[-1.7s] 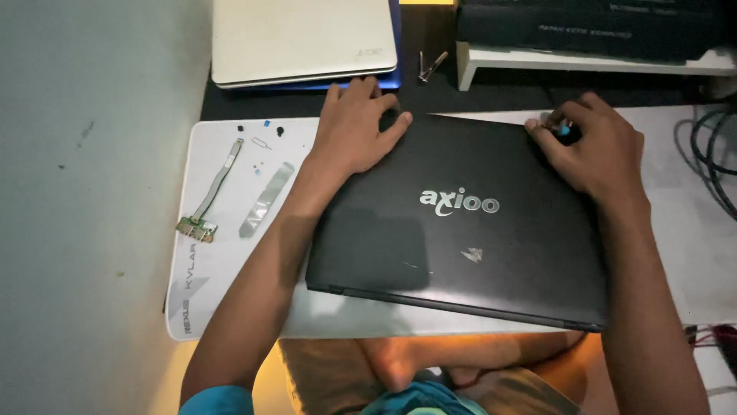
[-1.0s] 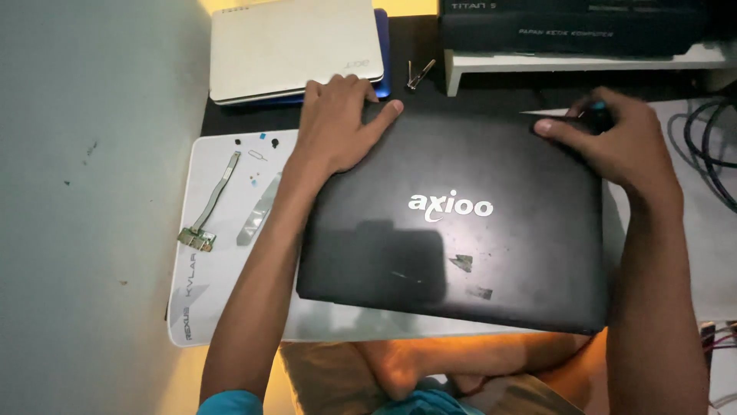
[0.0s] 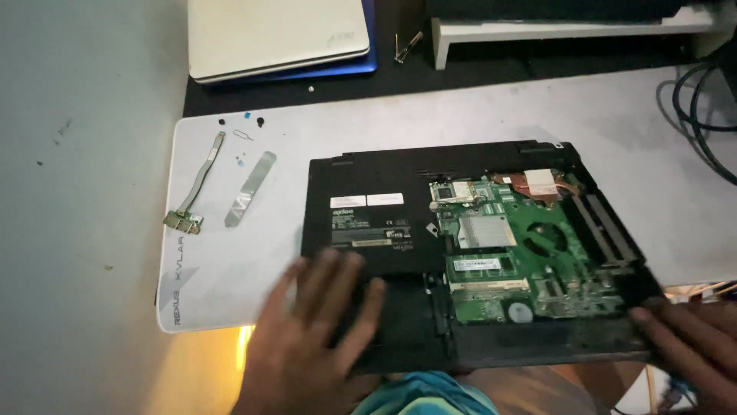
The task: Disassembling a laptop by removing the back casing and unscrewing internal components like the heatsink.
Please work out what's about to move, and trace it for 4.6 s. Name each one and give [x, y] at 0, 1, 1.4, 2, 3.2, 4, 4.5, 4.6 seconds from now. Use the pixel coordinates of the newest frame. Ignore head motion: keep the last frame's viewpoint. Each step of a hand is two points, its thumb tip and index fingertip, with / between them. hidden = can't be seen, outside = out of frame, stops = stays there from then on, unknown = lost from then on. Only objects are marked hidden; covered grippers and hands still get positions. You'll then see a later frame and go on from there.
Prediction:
black Axioo laptop: [466, 254] [460, 212] [456, 225] [431, 217] [439, 216] stops
blue and black screwdriver: hidden [601, 109] [554, 80] [549, 83] [536, 84] [531, 102] stops
left hand: [402, 369]/[379, 294] [417, 174]/[407, 139] [454, 136]/[443, 112] [429, 144]/[420, 107] [485, 115]/[486, 119] [486, 141]/[475, 141] [467, 136]/[474, 138] [466, 133]/[476, 135]
right hand: [635, 359]/[625, 316] [560, 117]/[569, 97] [526, 79]/[532, 75] [534, 84]/[534, 60] [537, 65]/[554, 59] [506, 101]/[529, 94] [518, 95]/[558, 100] [518, 102]/[555, 114]

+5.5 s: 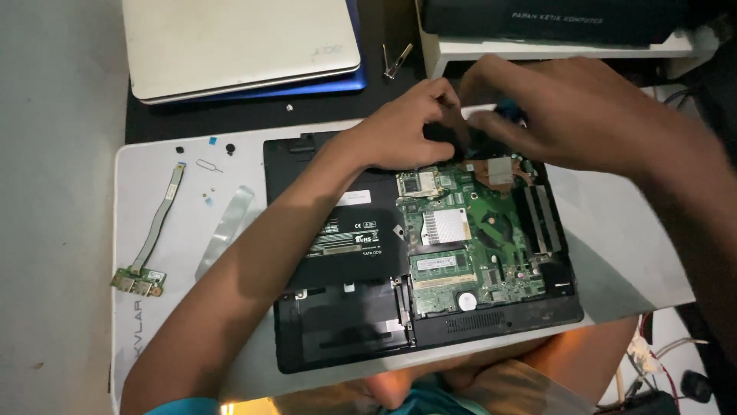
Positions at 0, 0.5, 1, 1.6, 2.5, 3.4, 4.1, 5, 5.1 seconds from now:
blue and black screwdriver: [504, 115] [500, 121] [496, 117] [490, 130] [500, 115] [505, 116] [506, 113] [500, 115] [497, 127]
right hand: [493, 125]/[484, 99] [491, 133]/[507, 103] [505, 133]/[487, 99] [484, 115]/[500, 100] [481, 138]/[499, 108] [506, 129]/[493, 99] [494, 125]/[504, 104] [503, 123]/[494, 97] [491, 114]/[502, 107]

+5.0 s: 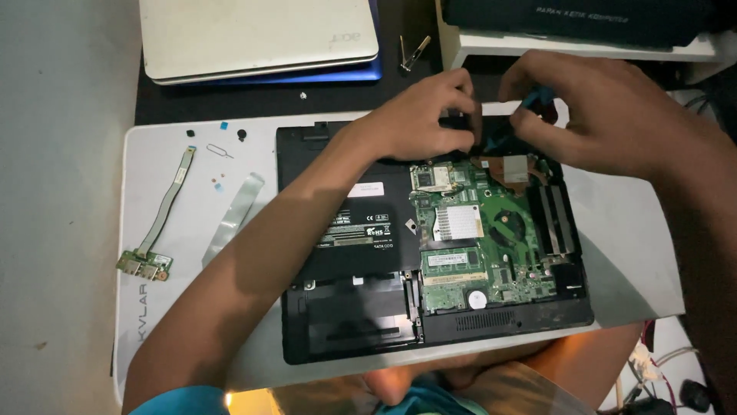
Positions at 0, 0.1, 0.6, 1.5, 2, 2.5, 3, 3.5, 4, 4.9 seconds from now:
blue and black screwdriver: [524, 113] [520, 125] [521, 121] [583, 121] [582, 126] [580, 131] [597, 140] [596, 134] [595, 128] [588, 143]
left hand: [470, 143]/[471, 140] [468, 143]/[471, 138] [461, 145]/[472, 148] [466, 150]/[475, 150] [463, 151]/[473, 150] [458, 151]/[468, 150] [461, 157]/[476, 148] [465, 170]/[472, 146] [523, 171]/[553, 158] [514, 170]/[526, 167]
right hand: [526, 121]/[518, 94] [515, 111]/[526, 104] [526, 134]/[507, 93] [585, 102]/[596, 75] [577, 105]/[590, 83] [580, 115]/[585, 93] [578, 119]/[605, 119] [581, 143]/[604, 160] [581, 148]/[600, 167] [574, 160]/[591, 160]

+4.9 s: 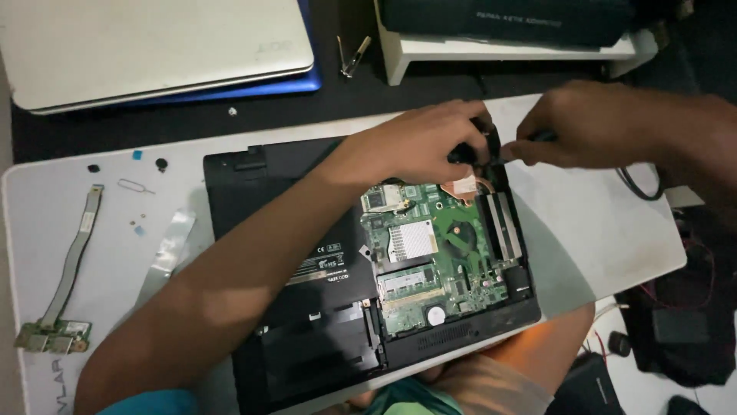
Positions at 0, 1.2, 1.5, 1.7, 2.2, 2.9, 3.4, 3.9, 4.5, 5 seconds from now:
blue and black screwdriver: [532, 138] [529, 135] [523, 148] [530, 145] [547, 135] [534, 127] [545, 128] stops
left hand: [462, 170]/[473, 166] [484, 172]/[491, 158] [479, 167]/[489, 163] [482, 168]/[494, 159] [477, 159]/[485, 162] [447, 123]/[469, 129] [439, 124]/[472, 130] [449, 137]/[473, 131] [461, 150]/[471, 133] [468, 152]/[474, 125]
right hand: [519, 156]/[535, 155] [513, 154]/[533, 151] [511, 160]/[541, 159] [503, 154]/[525, 149] [549, 148]/[550, 137] [538, 142]/[524, 122] [532, 134]/[536, 117] [538, 128]/[534, 106] [539, 122]/[543, 110] [533, 136]/[537, 111]

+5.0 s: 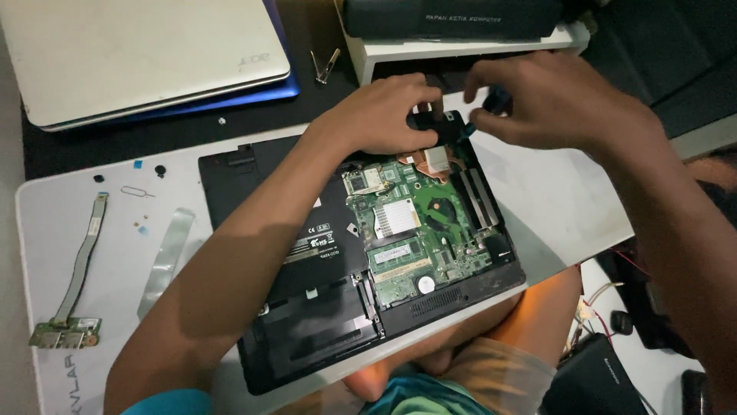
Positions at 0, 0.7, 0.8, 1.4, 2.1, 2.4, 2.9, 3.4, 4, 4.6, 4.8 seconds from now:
blue and black screwdriver: [491, 106] [487, 107] [488, 109] [492, 108] [498, 136] [495, 135] [480, 148] [472, 148] [485, 140] [486, 148] [481, 146]
left hand: [429, 138]/[432, 115] [423, 136]/[429, 122] [426, 139]/[430, 140] [432, 154]/[438, 148] [435, 174]/[441, 149] [437, 177]/[444, 152] [435, 181]/[437, 166] [437, 187]/[431, 168] [432, 183]/[438, 175] stops
right hand: [482, 117]/[483, 95] [489, 124]/[488, 91] [483, 95]/[488, 90] [483, 106]/[492, 88] [494, 154]/[484, 131] [489, 154]/[480, 137] [475, 162]/[507, 173] [477, 161]/[461, 160] [477, 150]/[495, 140] [477, 161]/[495, 151] [474, 164]/[507, 170]

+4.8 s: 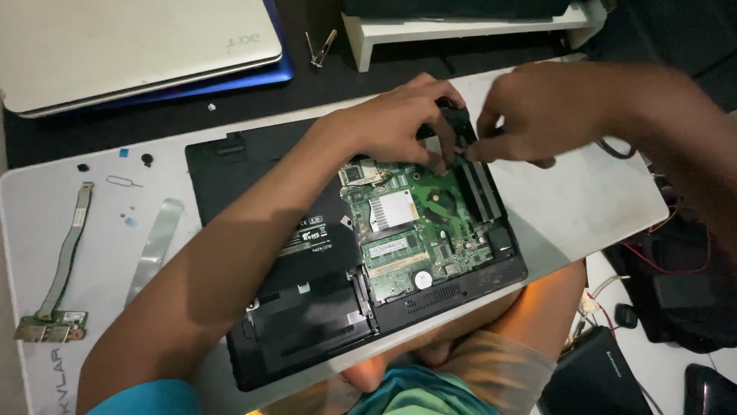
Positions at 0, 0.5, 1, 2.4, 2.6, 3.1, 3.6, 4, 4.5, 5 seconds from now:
blue and black screwdriver: [493, 134] [487, 129] [482, 136] [471, 142] [471, 136] [484, 129] [502, 125] [497, 135] [484, 132] [492, 130]
left hand: [437, 172]/[445, 163] [427, 178]/[439, 160] [428, 169]/[440, 163] [432, 172]/[439, 160] [433, 173]/[442, 160] [434, 173]/[441, 158] [435, 155]/[448, 154] [434, 136]/[442, 130] [431, 135]/[441, 129] [427, 137]/[440, 133]
right hand: [485, 153]/[520, 160] [473, 154]/[498, 160] [476, 156]/[494, 149] [469, 159]/[492, 151] [465, 160]/[490, 148] [469, 142]/[462, 132] [485, 137]/[468, 100] [494, 156]/[474, 120] [476, 154]/[475, 113] [480, 120]/[488, 110]

